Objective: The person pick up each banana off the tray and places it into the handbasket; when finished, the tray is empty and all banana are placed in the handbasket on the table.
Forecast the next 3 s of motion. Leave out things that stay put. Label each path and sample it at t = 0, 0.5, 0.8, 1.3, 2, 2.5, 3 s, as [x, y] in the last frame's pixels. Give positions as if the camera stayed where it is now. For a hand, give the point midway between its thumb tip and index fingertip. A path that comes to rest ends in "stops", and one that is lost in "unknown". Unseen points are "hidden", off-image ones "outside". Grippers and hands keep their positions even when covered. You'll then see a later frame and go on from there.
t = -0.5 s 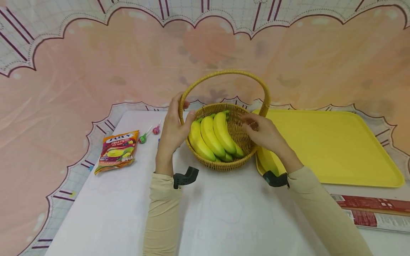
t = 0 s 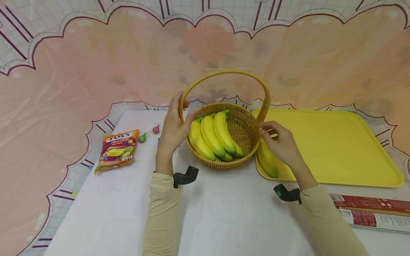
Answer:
yellow banana: [265, 156] [265, 156] [265, 156] [265, 152] [270, 155] [259, 145] [244, 126]
right hand: [256, 129] [263, 143] [263, 145] [263, 146] [269, 148] [258, 139] [245, 117]

